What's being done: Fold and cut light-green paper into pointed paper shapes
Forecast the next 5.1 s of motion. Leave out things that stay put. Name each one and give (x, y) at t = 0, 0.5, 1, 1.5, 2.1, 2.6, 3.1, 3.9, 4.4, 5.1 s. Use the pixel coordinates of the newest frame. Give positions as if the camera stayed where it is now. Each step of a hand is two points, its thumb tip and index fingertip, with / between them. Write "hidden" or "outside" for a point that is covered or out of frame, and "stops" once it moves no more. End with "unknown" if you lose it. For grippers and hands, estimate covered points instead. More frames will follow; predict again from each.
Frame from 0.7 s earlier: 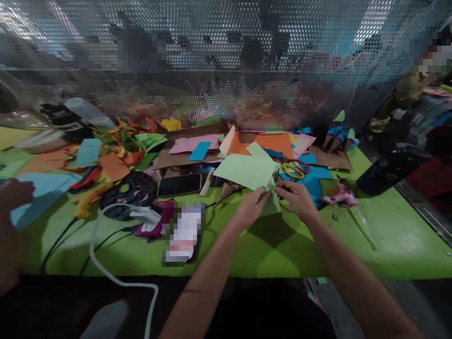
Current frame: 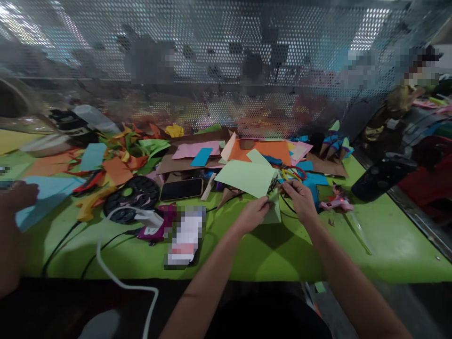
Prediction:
small folded light-green paper shape: (273, 209) (270, 201) (272, 203) (272, 202) (265, 189) (269, 186) (273, 182) (292, 174) (280, 181) (265, 195)
left hand: (270, 203)/(269, 209) (267, 196)/(266, 203) (269, 199)/(270, 203) (268, 200)/(268, 205) (264, 192)/(264, 197) (269, 196)/(266, 199) (267, 195)/(263, 204) (255, 187)/(259, 194) (272, 197)/(269, 204) (266, 194)/(265, 195)
right hand: (281, 184)/(280, 189) (271, 194)/(275, 197) (272, 193)/(275, 195) (276, 189)/(275, 192) (271, 195)/(276, 197) (274, 192)/(280, 195) (281, 188)/(285, 190) (291, 184)/(300, 184) (282, 189)/(290, 187) (281, 193)/(276, 187)

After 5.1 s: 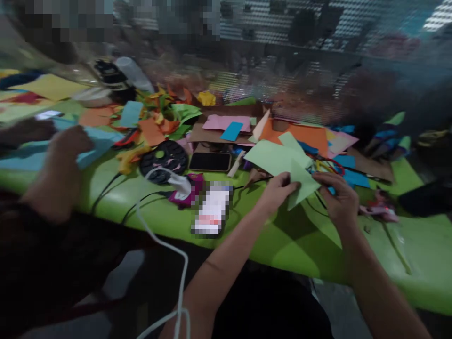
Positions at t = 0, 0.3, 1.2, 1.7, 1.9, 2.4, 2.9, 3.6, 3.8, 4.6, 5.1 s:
left hand: (304, 183)/(301, 184) (302, 182)/(300, 179) (302, 184)/(306, 183) (308, 185)/(306, 183) (311, 184)/(305, 182) (312, 185)/(305, 181) (313, 184)/(305, 181) (312, 184)/(304, 182) (313, 186)/(304, 186) (308, 186)/(302, 189) (302, 180)/(294, 183)
right hand: (321, 186)/(318, 178) (321, 181)/(318, 177) (315, 189)/(311, 183) (314, 188)/(309, 182) (315, 187)/(314, 181) (324, 180)/(317, 179) (315, 183)/(314, 188) (318, 184)/(316, 182) (319, 184)/(317, 184) (318, 182)/(318, 186) (308, 191)/(310, 189)

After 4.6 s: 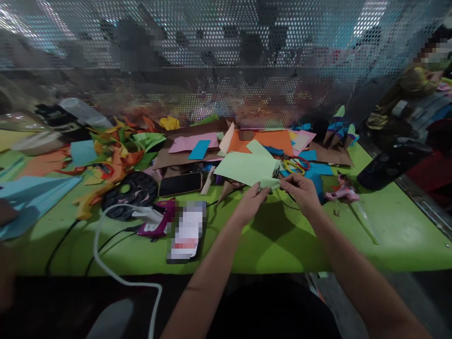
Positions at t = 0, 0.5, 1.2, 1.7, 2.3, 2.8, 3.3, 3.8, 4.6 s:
small folded light-green paper shape: (269, 185) (269, 186) (272, 187) (283, 183) (282, 185) (280, 184) (273, 176) (280, 181) (281, 181)
left hand: (272, 188)/(269, 191) (266, 183)/(260, 188) (268, 190)/(269, 197) (270, 186)/(270, 195) (273, 191)/(272, 190) (271, 192)/(269, 199) (268, 185)/(264, 196) (270, 188)/(267, 201) (269, 186)/(272, 196)
right hand: (279, 182)/(281, 186) (272, 192)/(276, 190) (273, 188)/(278, 178) (285, 178)/(288, 177) (288, 178)/(291, 178) (278, 184)/(280, 181) (272, 186)/(277, 191) (275, 185)/(277, 184) (277, 182)/(276, 184)

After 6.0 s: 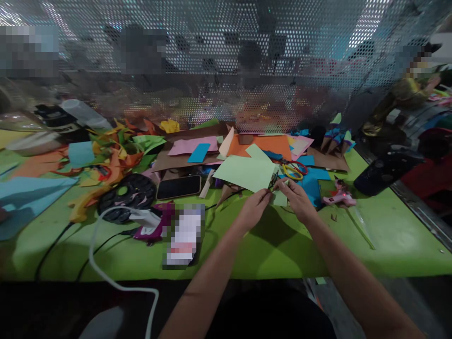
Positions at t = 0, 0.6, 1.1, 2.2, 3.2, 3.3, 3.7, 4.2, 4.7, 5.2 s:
small folded light-green paper shape: (280, 196) (276, 180) (279, 177) (272, 180) (241, 180) (235, 181) (229, 176) (233, 182) stops
large light-green paper sheet: (246, 172) (246, 172) (246, 172) (246, 172) (246, 172) (249, 175) (248, 172) (276, 193) (262, 230) (257, 232)
left hand: (271, 193)/(270, 201) (267, 191)/(262, 200) (264, 190)/(262, 198) (266, 187)/(265, 192) (237, 179)/(238, 179) (233, 178)/(233, 175) (222, 177)/(220, 169) (217, 177)/(212, 163) (281, 274)/(283, 239) (264, 248)/(266, 249)
right hand: (279, 182)/(276, 189) (278, 184)/(283, 188) (280, 182)/(285, 188) (274, 188)/(280, 191) (271, 191)/(269, 183) (265, 196)/(262, 182) (273, 181)/(272, 182) (286, 205)/(285, 207) (287, 258)/(280, 263) (302, 241)/(294, 237)

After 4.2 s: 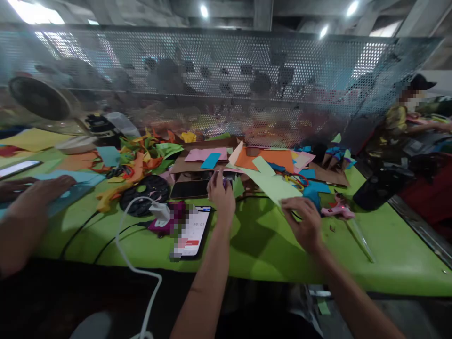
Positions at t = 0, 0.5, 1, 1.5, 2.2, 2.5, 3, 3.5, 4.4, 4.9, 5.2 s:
large light-green paper sheet: (274, 188) (262, 220) (257, 227) (259, 223) (262, 218) (264, 218) (267, 219) (266, 218) (264, 216) (263, 216) (262, 221)
left hand: (225, 181)/(222, 169) (277, 274)/(281, 241) (263, 249)/(265, 251) (258, 241)/(261, 221) (259, 238)/(264, 224) (259, 238)/(263, 226) (259, 237)/(262, 226) (259, 237)/(263, 225) (259, 237)/(263, 226) (258, 237)/(267, 228) (266, 257)/(276, 241)
right hand: (285, 208)/(283, 209) (284, 258)/(277, 260) (299, 246)/(292, 242) (297, 248)/(288, 233) (293, 266)/(278, 249) (295, 268)/(281, 249) (296, 266)/(282, 249) (296, 266)/(282, 248) stops

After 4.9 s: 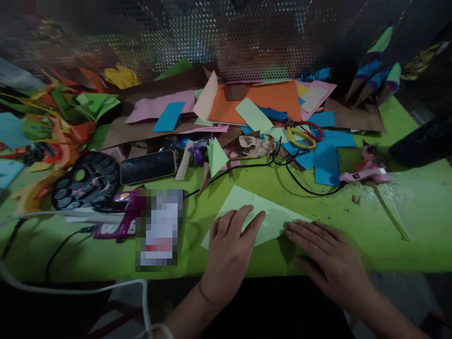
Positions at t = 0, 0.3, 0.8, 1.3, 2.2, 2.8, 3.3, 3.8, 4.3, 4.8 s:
large light-green paper sheet: (254, 216) (253, 219) (252, 219) (250, 217) (251, 222) (252, 237) (249, 236) (281, 269) (281, 253) (269, 237)
left hand: (253, 227)/(263, 214) (264, 248)/(278, 228) (272, 259)/(278, 233) (271, 262)/(279, 235) (232, 282)/(241, 256) (261, 279)/(263, 240) (268, 318)/(271, 261) (255, 250)/(269, 239) (257, 248)/(268, 230) (254, 248)/(265, 230)
right hand: (301, 252)/(284, 233) (302, 253)/(285, 234) (295, 265)/(279, 240) (309, 253)/(297, 231) (303, 252)/(288, 234) (297, 280)/(272, 270) (295, 291)/(270, 276) (331, 256)/(328, 224) (306, 233)/(296, 219) (320, 234)/(294, 225)

